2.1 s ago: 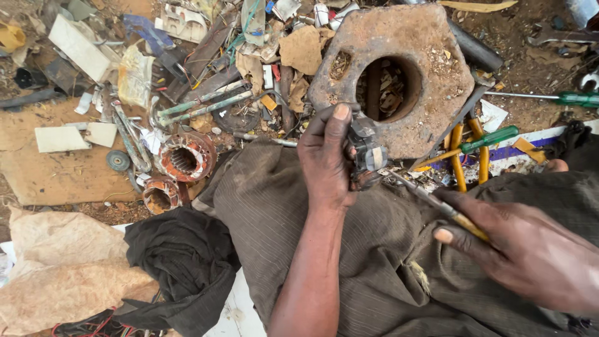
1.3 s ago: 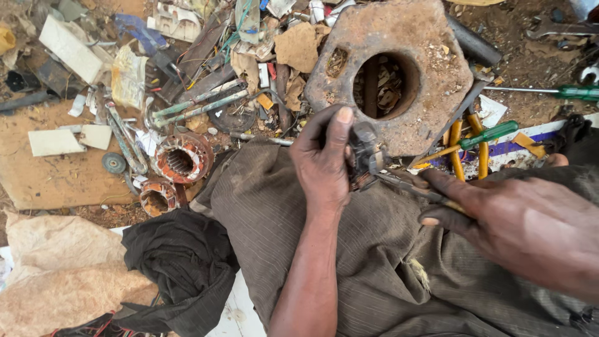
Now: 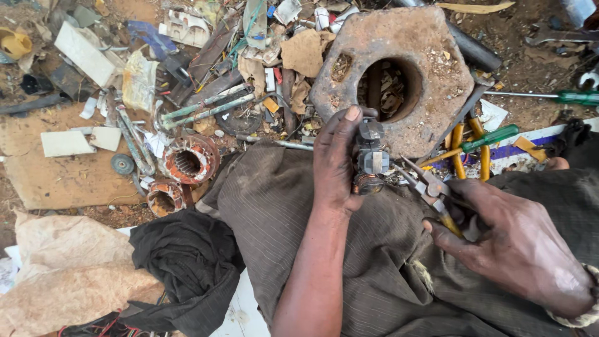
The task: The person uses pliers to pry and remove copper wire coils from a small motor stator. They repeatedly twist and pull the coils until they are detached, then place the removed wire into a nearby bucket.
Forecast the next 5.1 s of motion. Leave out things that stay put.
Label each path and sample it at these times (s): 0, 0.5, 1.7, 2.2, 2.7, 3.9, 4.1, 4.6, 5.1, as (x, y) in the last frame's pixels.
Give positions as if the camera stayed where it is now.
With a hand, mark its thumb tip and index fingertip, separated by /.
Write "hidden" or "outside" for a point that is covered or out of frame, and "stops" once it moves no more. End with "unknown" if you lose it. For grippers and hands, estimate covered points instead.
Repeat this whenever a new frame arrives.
small black motor stator: (370, 156) (367, 152) (381, 143) (361, 114) (342, 86) (317, 120) (314, 122) (306, 119) (298, 121)
yellow-handled pliers: (432, 191) (421, 185) (439, 175) hidden hidden (376, 152) (376, 149) (364, 160) (347, 161)
right hand: (435, 232)/(455, 192) (437, 216)/(434, 167) (435, 175)/(441, 159) unknown

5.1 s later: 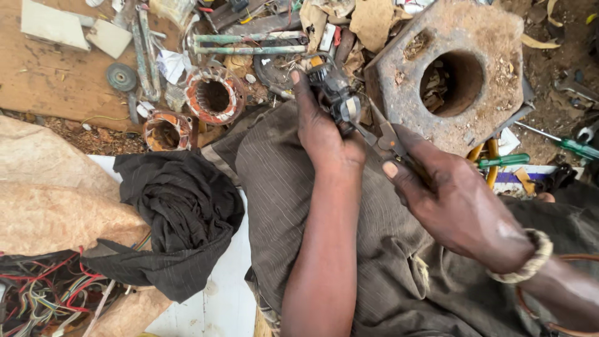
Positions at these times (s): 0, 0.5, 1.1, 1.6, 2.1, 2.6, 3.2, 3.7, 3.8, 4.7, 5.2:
small black motor stator: (334, 94) (329, 91) (332, 93) (358, 103) (363, 108) (369, 113) (375, 125) (381, 125) (385, 129) (382, 118) (400, 136)
yellow-handled pliers: (388, 143) (387, 142) (389, 154) (408, 151) (404, 152) (410, 155) (411, 153) (419, 152) (423, 155) (430, 156) (444, 165)
left hand: (294, 77)/(314, 67) (290, 79)/(304, 80) (295, 79)/(314, 68) (327, 75)/(345, 55) (333, 76)/(358, 77) (344, 82)/(366, 85) (357, 90)/(378, 85) (362, 89)/(384, 94) (364, 92)/(385, 92) (364, 69)/(414, 81) (394, 77)/(432, 108)
right hand: (391, 171)/(395, 128) (395, 170)/(397, 137) (385, 183)/(393, 144) (444, 177)/(412, 132) (453, 185)/(404, 127) (455, 182)/(417, 146) (454, 164)/(404, 132) (445, 172)/(432, 159) (445, 172)/(440, 164) (425, 176)/(435, 167) (447, 178)/(452, 159)

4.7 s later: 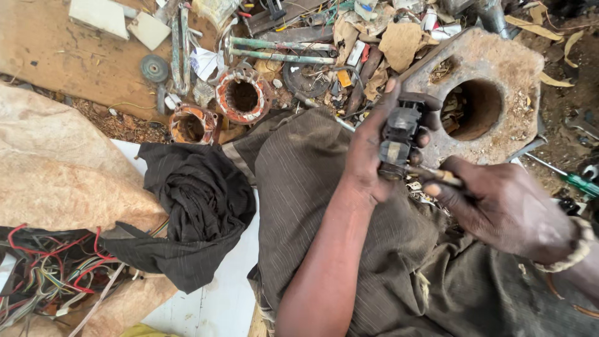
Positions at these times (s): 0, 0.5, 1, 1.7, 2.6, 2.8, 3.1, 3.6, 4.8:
small black motor stator: (402, 135) (417, 153) (418, 165) (419, 144) (430, 141) (411, 141) (412, 141) (407, 141) (374, 120)
yellow-handled pliers: (442, 176) (454, 186) (443, 199) (461, 198) (449, 190) (459, 190) (463, 193) (454, 193) (402, 194)
left hand: (390, 86)/(435, 103) (418, 97)/(450, 130) (430, 118)/(452, 147) (397, 91)/(430, 114) (405, 96)/(426, 117) (389, 90)/(410, 108) (387, 89)/(394, 82) (380, 91)/(397, 86) (339, 93)/(365, 98)
right hand: (435, 195)/(445, 188) (456, 199)/(462, 181) (447, 213)/(430, 203) (457, 223)/(473, 212) (459, 219)/(480, 219) (465, 220)/(481, 214) (459, 218)/(478, 210) (449, 220)/(463, 215) (394, 193)/(388, 207)

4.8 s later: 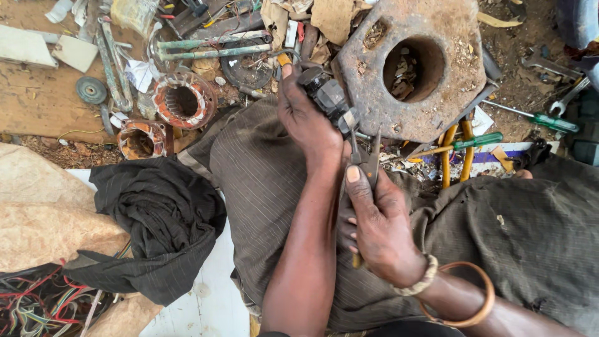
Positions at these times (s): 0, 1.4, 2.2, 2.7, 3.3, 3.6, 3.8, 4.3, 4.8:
small black motor stator: (329, 98) (366, 111) (370, 89) (384, 96) (376, 93) (361, 83) (346, 80) (361, 89) (371, 87)
yellow-handled pliers: (364, 168) (422, 129) (457, 124) hidden hidden hidden hidden hidden hidden
strand of copper wire: hidden hidden hidden (424, 131) hidden hidden hidden hidden (382, 139)
left hand: (287, 78)/(317, 78) (344, 67)/(366, 76) (347, 67)/(341, 65) (390, 77)/(364, 65) (370, 58)/(359, 56) (361, 58)/(345, 52) (332, 51)/(326, 53) (357, 60)/(344, 57) (379, 68)/(346, 58)
right hand: (356, 168)/(353, 184) (390, 147)/(397, 137) (421, 137)/(417, 135) (443, 154)/(458, 114) (427, 140)/(414, 117) (447, 142)/(430, 125) (427, 203)/(409, 181) (476, 137)/(488, 92) (411, 155)/(396, 144)

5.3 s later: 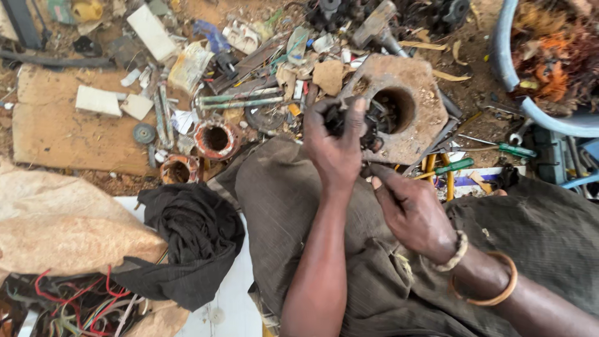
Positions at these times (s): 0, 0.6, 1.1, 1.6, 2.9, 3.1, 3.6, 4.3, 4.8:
small black motor stator: (358, 124) (365, 126) (364, 127) (350, 123) (335, 129) (360, 125) (350, 126) (326, 116) (338, 109)
strand of copper wire: (367, 168) (404, 209) (405, 209) (377, 173) hidden hidden hidden hidden hidden
left hand: (361, 109)/(340, 105) (355, 107)/(347, 108) (352, 108)/(345, 108) (329, 107)/(330, 108) (323, 98)/(330, 102) (351, 100)/(349, 102) (342, 100)/(337, 105) (306, 92)/(308, 93) (324, 91)/(321, 93)
right hand: (383, 190)/(374, 168) (382, 165)/(397, 139) (379, 172)/(393, 156) (418, 176)/(415, 176) (461, 165)/(444, 150) (427, 165)/(416, 131) (431, 163)/(422, 141) (409, 122)/(407, 98) (406, 149)/(389, 126)

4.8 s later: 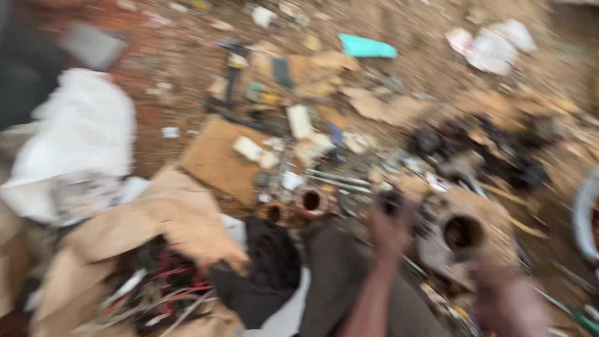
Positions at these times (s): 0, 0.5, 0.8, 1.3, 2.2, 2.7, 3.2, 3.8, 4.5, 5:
small black motor stator: (412, 215) (398, 223) (407, 224) (390, 214) (406, 214) (416, 218) (426, 227) (429, 224) (411, 227) (420, 229)
strand of copper wire: hidden (387, 298) (403, 294) hidden hidden hidden hidden hidden outside hidden
left hand: (404, 197)/(400, 198) (384, 195)/(386, 198) (404, 204)/(398, 202) (385, 195)/(384, 200) (404, 200)/(390, 200) (431, 212)/(406, 204) (446, 222)/(421, 213) (445, 222)/(418, 211) (409, 207)/(398, 201) (421, 209)/(410, 211)
right hand: (467, 276)/(454, 248) (490, 253)/(495, 247) (456, 273)/(441, 256) (454, 281)/(452, 277) (480, 264)/(478, 239) (457, 280)/(450, 269) (449, 265)/(448, 251) (448, 288)/(436, 274) outside (480, 270)/(467, 249)

